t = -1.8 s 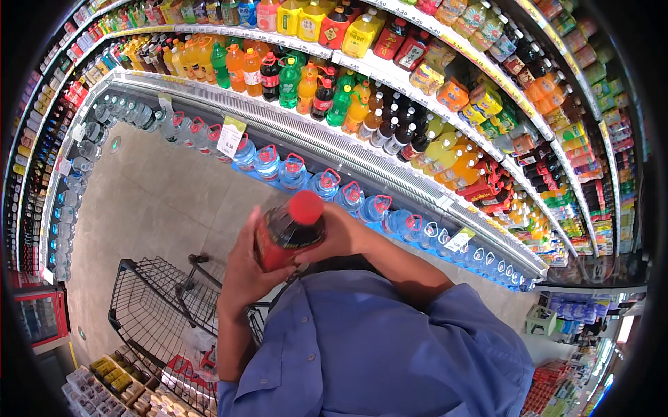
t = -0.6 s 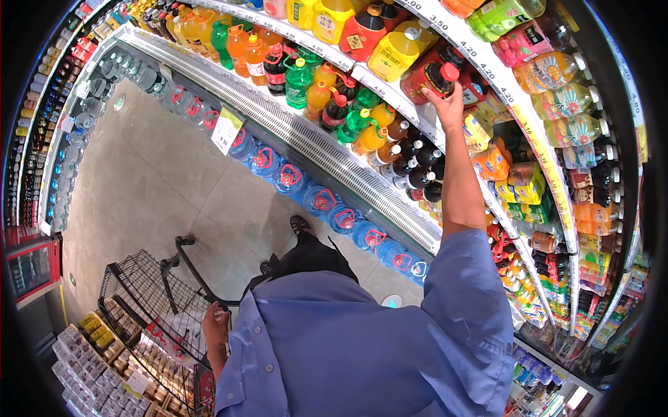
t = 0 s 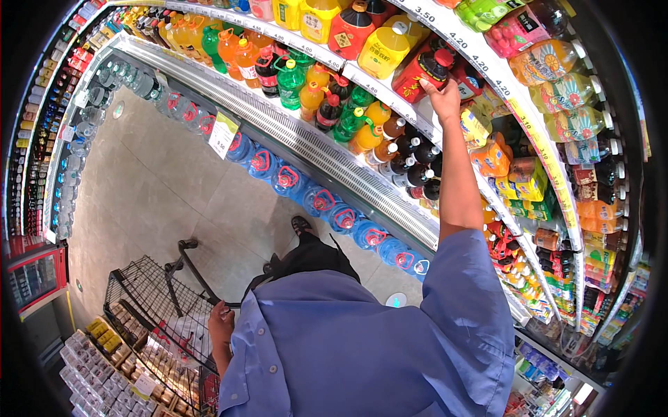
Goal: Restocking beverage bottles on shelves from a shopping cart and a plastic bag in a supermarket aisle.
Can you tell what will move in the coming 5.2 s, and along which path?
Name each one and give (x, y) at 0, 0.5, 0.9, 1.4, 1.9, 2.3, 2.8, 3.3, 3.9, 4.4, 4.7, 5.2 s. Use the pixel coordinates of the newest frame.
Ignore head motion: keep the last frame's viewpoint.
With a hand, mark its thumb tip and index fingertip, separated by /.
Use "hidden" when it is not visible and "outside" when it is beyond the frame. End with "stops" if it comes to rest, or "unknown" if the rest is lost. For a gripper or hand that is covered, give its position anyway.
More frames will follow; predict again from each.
red tea bottle with white label: hidden hidden hidden hidden hidden hidden (184, 351) (184, 351) (188, 346) (189, 345) (195, 343) (170, 361)
left hand: (231, 313)/(222, 302) (233, 317)/(224, 306) (237, 319)/(227, 308) (241, 320)/(229, 306) (243, 319)/(233, 307) (239, 317)/(228, 304) (237, 312)/(227, 305) (187, 352)/(183, 352) (193, 351)/(191, 359) (191, 347)/(193, 354) (193, 345)/(190, 347) (166, 370)/(162, 366)
right hand: (422, 82)/(434, 79) (422, 82)/(438, 83) (413, 85)/(424, 79) (414, 86)/(425, 77) (415, 93)/(425, 86) (413, 93)/(425, 86) (421, 92)/(436, 88) (385, 163)/(384, 160) (322, 250)/(323, 235) (313, 260)/(313, 246) (314, 268)/(312, 256) (300, 257)/(301, 247)

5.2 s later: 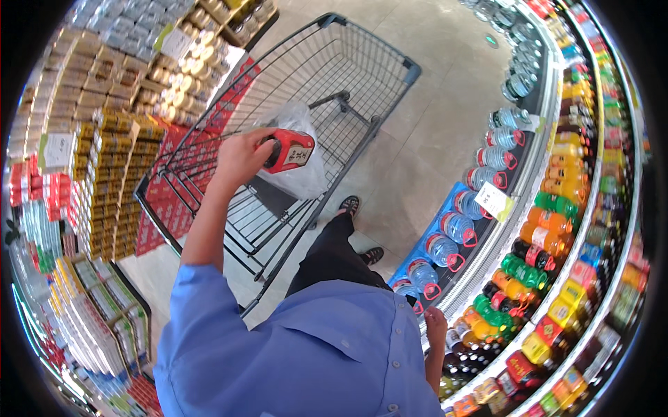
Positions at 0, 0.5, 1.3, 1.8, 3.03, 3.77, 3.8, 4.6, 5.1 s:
red tea bottle with white label: (287, 150) (431, 289) (464, 277) (457, 335) (496, 397) (505, 383) stops
left hand: (271, 143)/(273, 130) (439, 286)/(444, 242) (451, 306)/(472, 261) (437, 348)/(497, 308) (414, 272)/(438, 258) (388, 276)/(405, 266) (388, 277)/(405, 267) (374, 272)/(388, 262) (375, 272)/(389, 260)
right hand: (426, 314)/(429, 309) (471, 345)/(486, 275) (443, 343)/(474, 314) (431, 371)/(497, 345) (494, 399)/(498, 398) (510, 382)/(505, 386) (510, 381)/(503, 386) (513, 382)/(508, 388) (512, 383)/(512, 385)

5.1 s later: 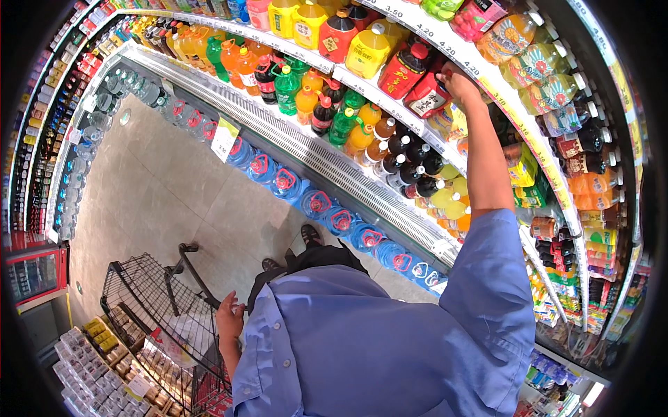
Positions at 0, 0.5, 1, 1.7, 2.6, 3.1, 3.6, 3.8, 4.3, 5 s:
black wire shopping cart: (167, 323) (167, 323) (167, 323) (167, 323) (150, 301) (157, 308) (172, 332) (181, 338) (190, 354) (221, 389)
left hand: (241, 308)/(232, 294) (242, 304)/(233, 291) (246, 305)/(237, 291) (245, 305)/(238, 291) (204, 303)/(195, 293) (208, 327)/(186, 322) (208, 361)/(191, 363) (232, 379)/(217, 374) (238, 392)/(227, 392) (259, 388)/(250, 389)
right hand: (437, 77)/(444, 74) (410, 61)/(417, 46) (406, 56)/(413, 45) (439, 75)/(447, 75) (370, 234)/(372, 224) (378, 321)/(382, 315) (374, 297)/(376, 291) (383, 302)/(384, 297) (404, 318)/(404, 316) (415, 347)/(416, 342)

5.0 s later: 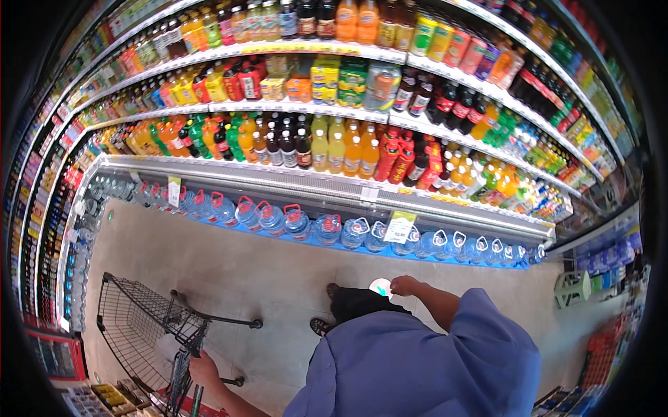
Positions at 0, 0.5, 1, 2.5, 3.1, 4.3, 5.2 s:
black wire shopping cart: (157, 339) (211, 357) (287, 386) (388, 356) outside outside (479, 383)
translucent plastic bag with smiley face: (172, 352) (172, 352) (172, 352) (172, 352) (172, 352) (172, 352) (304, 351)
left hand: (201, 352)/(196, 360) (255, 361)/(247, 369) (328, 355)/(317, 365) (382, 377)/(371, 384) (407, 347)/(398, 353) (439, 383)/(423, 386) (326, 393)/(321, 386)
right hand: (390, 293)/(391, 290) (410, 284)/(410, 283) (442, 300)/(441, 298) (475, 297)/(475, 296) (469, 288)/(469, 287) (469, 359)/(461, 347) (477, 367)/(472, 355)

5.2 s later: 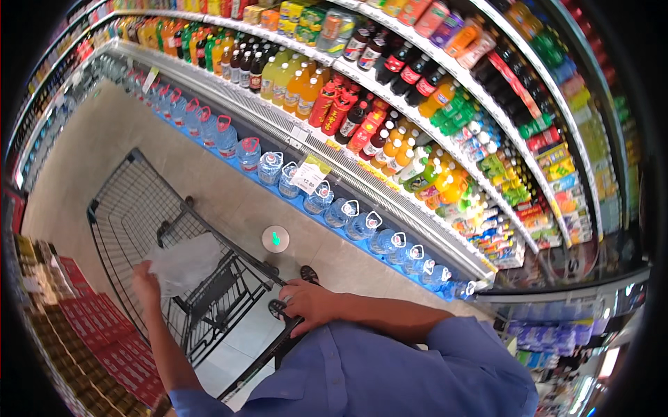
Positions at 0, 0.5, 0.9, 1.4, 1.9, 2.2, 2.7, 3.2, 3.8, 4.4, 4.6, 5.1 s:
black wire shopping cart: (183, 266) (241, 387) (241, 387) (241, 387) (223, 314) (210, 312) (175, 303) (165, 315) (221, 306) stops
translucent plastic bag with smiley face: (184, 264) (137, 237) (229, 278) (354, 218) (388, 249) (390, 254) (388, 255) (378, 221) (324, 240) (330, 273) (337, 303) (355, 214)
left hand: (149, 274)/(148, 265) (177, 333)/(172, 318) (263, 385)/(262, 372) (286, 313)/(251, 298) (249, 292)/(230, 291) (245, 294)/(232, 290) (231, 330)/(211, 312) (238, 347)/(219, 332) (305, 275)/(302, 254) (387, 332)/(392, 314) (368, 341)/(368, 319) (293, 318)/(307, 302)
right hand: (297, 336)/(298, 318) (271, 306)/(263, 296) (265, 270)/(249, 254) (404, 227)/(396, 221) (421, 251)/(414, 246) (424, 257)/(416, 251) (430, 246)/(419, 239) (447, 239)/(435, 225) (423, 255)/(409, 245) (360, 278)/(388, 240) (362, 276)/(367, 255) (449, 243)/(457, 225)

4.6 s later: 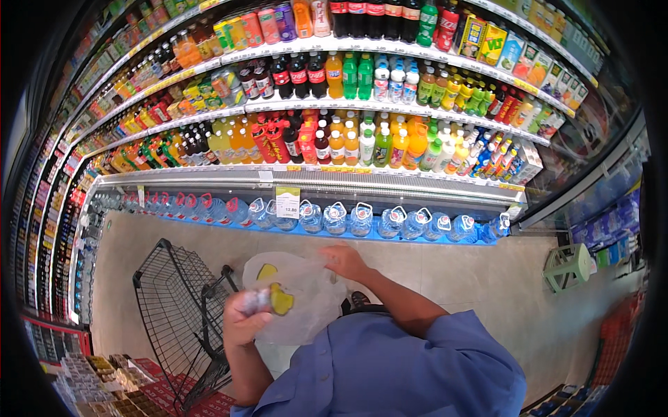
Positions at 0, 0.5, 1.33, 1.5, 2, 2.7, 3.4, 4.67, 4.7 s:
translucent plastic bag with smiley face: (290, 297) (265, 221) (297, 289) (304, 284) (321, 261) (321, 258) (314, 287) (298, 300) (297, 303)
left hand: (272, 317)/(271, 299) (206, 307)/(198, 291) (294, 288)/(296, 265) (278, 292)/(274, 269) (255, 296)/(257, 287) (294, 285)/(271, 253) (255, 288)/(256, 276) (232, 286)/(236, 277) (234, 282)/(236, 274)
right hand: (326, 266)/(319, 246) (345, 200)/(329, 181) (313, 282)/(299, 260) (334, 255)/(323, 249) (368, 207)/(357, 195) (346, 221)/(335, 209) (363, 256)/(357, 251) (359, 255)/(361, 248) (351, 257)/(354, 249)

